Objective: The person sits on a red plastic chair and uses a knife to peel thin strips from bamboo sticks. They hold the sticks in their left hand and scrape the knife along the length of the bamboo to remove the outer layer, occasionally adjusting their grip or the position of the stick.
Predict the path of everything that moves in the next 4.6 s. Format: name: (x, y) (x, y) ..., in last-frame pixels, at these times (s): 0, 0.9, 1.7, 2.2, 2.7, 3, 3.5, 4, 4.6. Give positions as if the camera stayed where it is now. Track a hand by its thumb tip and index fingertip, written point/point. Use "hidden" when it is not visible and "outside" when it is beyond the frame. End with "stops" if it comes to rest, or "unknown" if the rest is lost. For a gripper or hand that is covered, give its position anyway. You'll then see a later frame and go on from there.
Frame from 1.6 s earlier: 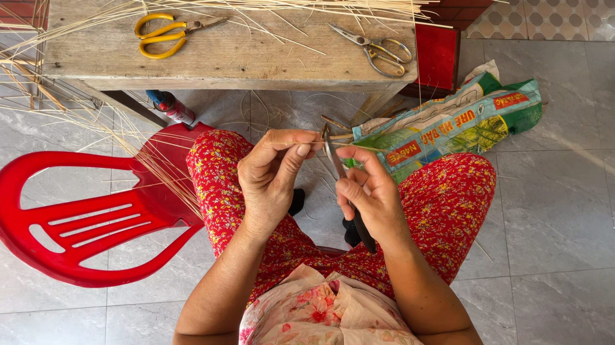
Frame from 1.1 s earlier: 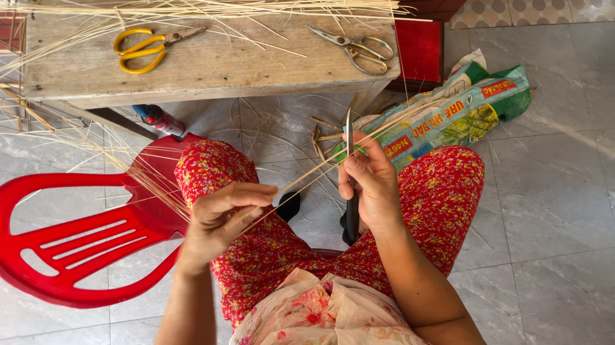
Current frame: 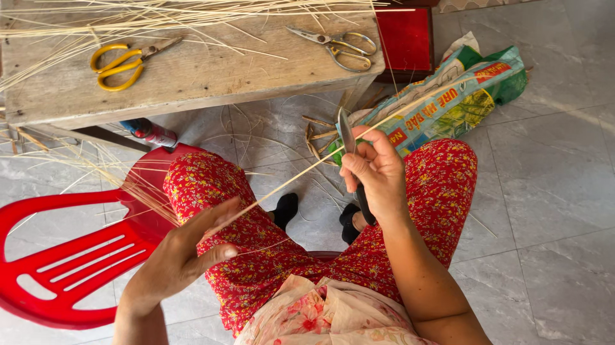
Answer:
black-handled knife: (355, 167) (338, 185) (332, 186) (322, 184) (308, 182) (301, 182) (304, 184) (311, 184) (312, 190)
long bamboo stick: (332, 155) (357, 153) (355, 155) (355, 145) (331, 144) (321, 142) (328, 145) (328, 140) (330, 136)
left hand: (233, 242)/(237, 201) (320, 189)/(332, 172) (308, 197)/(321, 182) (304, 196)/(311, 174) (288, 201)/(295, 176) (282, 203)/(289, 177) (281, 200)/(290, 176) (285, 196)/(293, 172) (280, 185)/(287, 167)
right hand: (346, 156)/(349, 136) (332, 189)/(335, 159) (327, 193)/(330, 168) (317, 188)/(322, 167) (303, 185)/(306, 170) (295, 185)/(299, 170) (297, 192)/(297, 159) (299, 188)/(307, 156) (302, 197)/(311, 161)

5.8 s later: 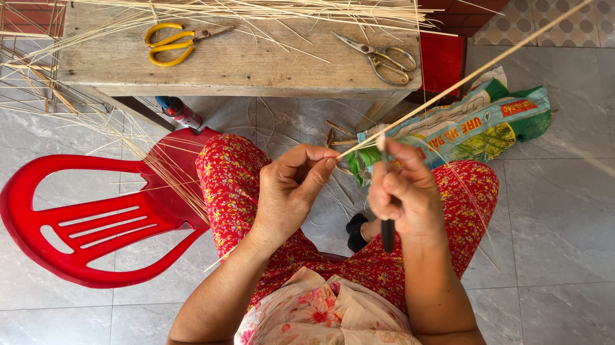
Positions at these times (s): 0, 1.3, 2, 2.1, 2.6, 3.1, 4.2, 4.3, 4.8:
black-handled knife: (386, 190) (423, 168) (347, 187) (347, 187) (368, 173) (370, 168) (358, 173) (358, 174) (384, 170)
long bamboo stick: (389, 128) (368, 117) (366, 149) (365, 148) (367, 150) (387, 137) (395, 131) (390, 134) (394, 143)
left hand: (330, 164)/(334, 160) (318, 165)/(322, 159) (330, 178)/(331, 181) (330, 179)/(331, 182) (323, 186)/(330, 190) (310, 194)/(317, 182) (331, 191)/(338, 186) (339, 187)/(346, 188) (318, 209)/(327, 216)
right hand: (395, 179)/(386, 143) (425, 156)/(422, 117) (341, 187)/(341, 164) (341, 185)/(341, 164) (361, 165)/(360, 150) (363, 167)/(363, 150) (351, 176)/(356, 155) (352, 176)/(355, 156) (377, 166)/(378, 150)

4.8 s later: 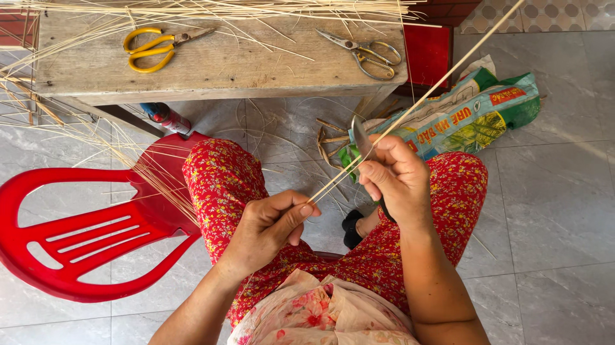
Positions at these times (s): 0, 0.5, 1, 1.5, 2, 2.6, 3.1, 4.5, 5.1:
black-handled knife: (372, 167) (377, 163) (349, 176) (357, 178) (368, 171) (347, 177) (359, 175) (377, 161) (357, 172)
long bamboo stick: (380, 139) (383, 133) (368, 142) (363, 151) (361, 154) (356, 152) (346, 163) (340, 167) (335, 171)
thin split bamboo strip: (327, 187) (305, 224) (306, 231) stops
left hand: (307, 210)/(316, 216) (307, 201)/(319, 193) (324, 183)/(329, 177) (319, 194)/(328, 194) (302, 204)/(313, 203) (325, 183)/(331, 181) (310, 203)/(315, 203) (300, 210)/(306, 206) (319, 193)/(327, 183)
right hand: (364, 163)/(364, 147) (367, 157)/(368, 139) (342, 176)/(344, 156) (347, 173)/(350, 163) (362, 161)/(364, 152) (342, 176)/(343, 162) (351, 164)/(352, 159) (368, 150)/(368, 139) (347, 168)/(351, 155)

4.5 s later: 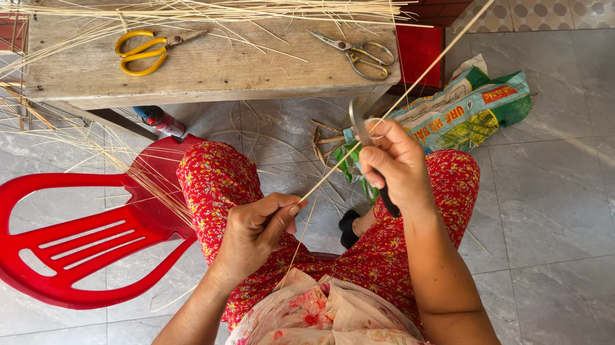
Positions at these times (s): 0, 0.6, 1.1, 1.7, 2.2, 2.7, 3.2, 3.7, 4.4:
black-handled knife: (373, 159) (353, 171) (404, 146) (354, 175) (393, 146) (371, 178) (356, 183) (411, 145) (354, 185)
long bamboo stick: (336, 166) (331, 170) (295, 205) (294, 196) (282, 209) (266, 215) (277, 217) (261, 222) (275, 201)
left hand: (296, 210)/(303, 205) (315, 192)/(323, 183) (281, 219)/(291, 211) (310, 188)/(317, 175) (286, 208)/(295, 197) (288, 196)/(295, 186) (299, 200)/(305, 189) (283, 204)/(289, 195) (304, 183)/(302, 178)
right hand: (364, 149)/(364, 137) (343, 167)/(347, 154) (394, 134)/(394, 126) (345, 166)/(341, 156) (388, 131)/(380, 123) (360, 164)/(351, 127) (344, 170)/(336, 150) (413, 120)/(404, 92) (344, 175)/(336, 148)

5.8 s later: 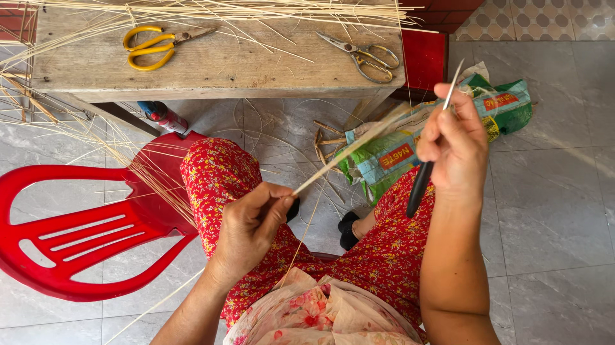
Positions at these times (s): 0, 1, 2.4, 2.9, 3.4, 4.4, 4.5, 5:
black-handled knife: (433, 141) (350, 198) (370, 188) (371, 185) (360, 198) (369, 187) (385, 175) (349, 195)
long bamboo stick: (269, 211) (281, 202) (273, 218) (272, 217) (274, 219) (304, 190) stops
left hand: (289, 199)/(293, 197) (318, 179)/(317, 172) (312, 197)/(314, 189) (310, 197)/(313, 190) (314, 198)/(316, 188) (315, 184)/(323, 168) (312, 186)/(319, 178) (316, 189)/(317, 182)
right hand: (441, 113)/(437, 87) (334, 184)/(327, 160) (357, 173)/(351, 152) (357, 168)/(350, 157) (348, 175)/(334, 171) (359, 164)/(344, 137) (371, 154)/(355, 128) (336, 179)/(329, 169)

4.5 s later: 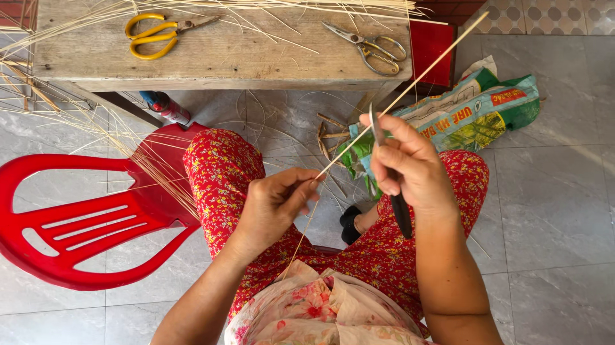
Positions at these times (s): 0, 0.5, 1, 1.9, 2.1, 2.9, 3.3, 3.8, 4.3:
black-handled knife: (389, 171) (352, 191) (355, 195) (386, 167) (408, 155) (338, 191) (384, 153) (385, 144) (445, 129)
long bamboo stick: (307, 188) (306, 188) (313, 184) (284, 212) (279, 217) (289, 142) (264, 135) (350, 139) hidden
thin split bamboo strip: (307, 228) (307, 228) (307, 228) (307, 228) (307, 228) (309, 215) (392, 91) hidden hidden
left hand: (314, 181)/(321, 172) (318, 184)/(320, 177) (317, 186)/(318, 181) (305, 203)/(307, 198) (296, 210)/(300, 205) (286, 147)/(295, 140) (266, 137)/(273, 125) (326, 160)/(328, 157) (18, 187)/(34, 178)
right hand: (375, 150)/(359, 123) (339, 174)/(331, 164) (344, 176)/(332, 164) (379, 138)/(366, 133) (408, 119)/(396, 111) (324, 187)/(317, 179) (367, 121)/(370, 112) (384, 112)/(380, 114) (485, 91)/(469, 83)

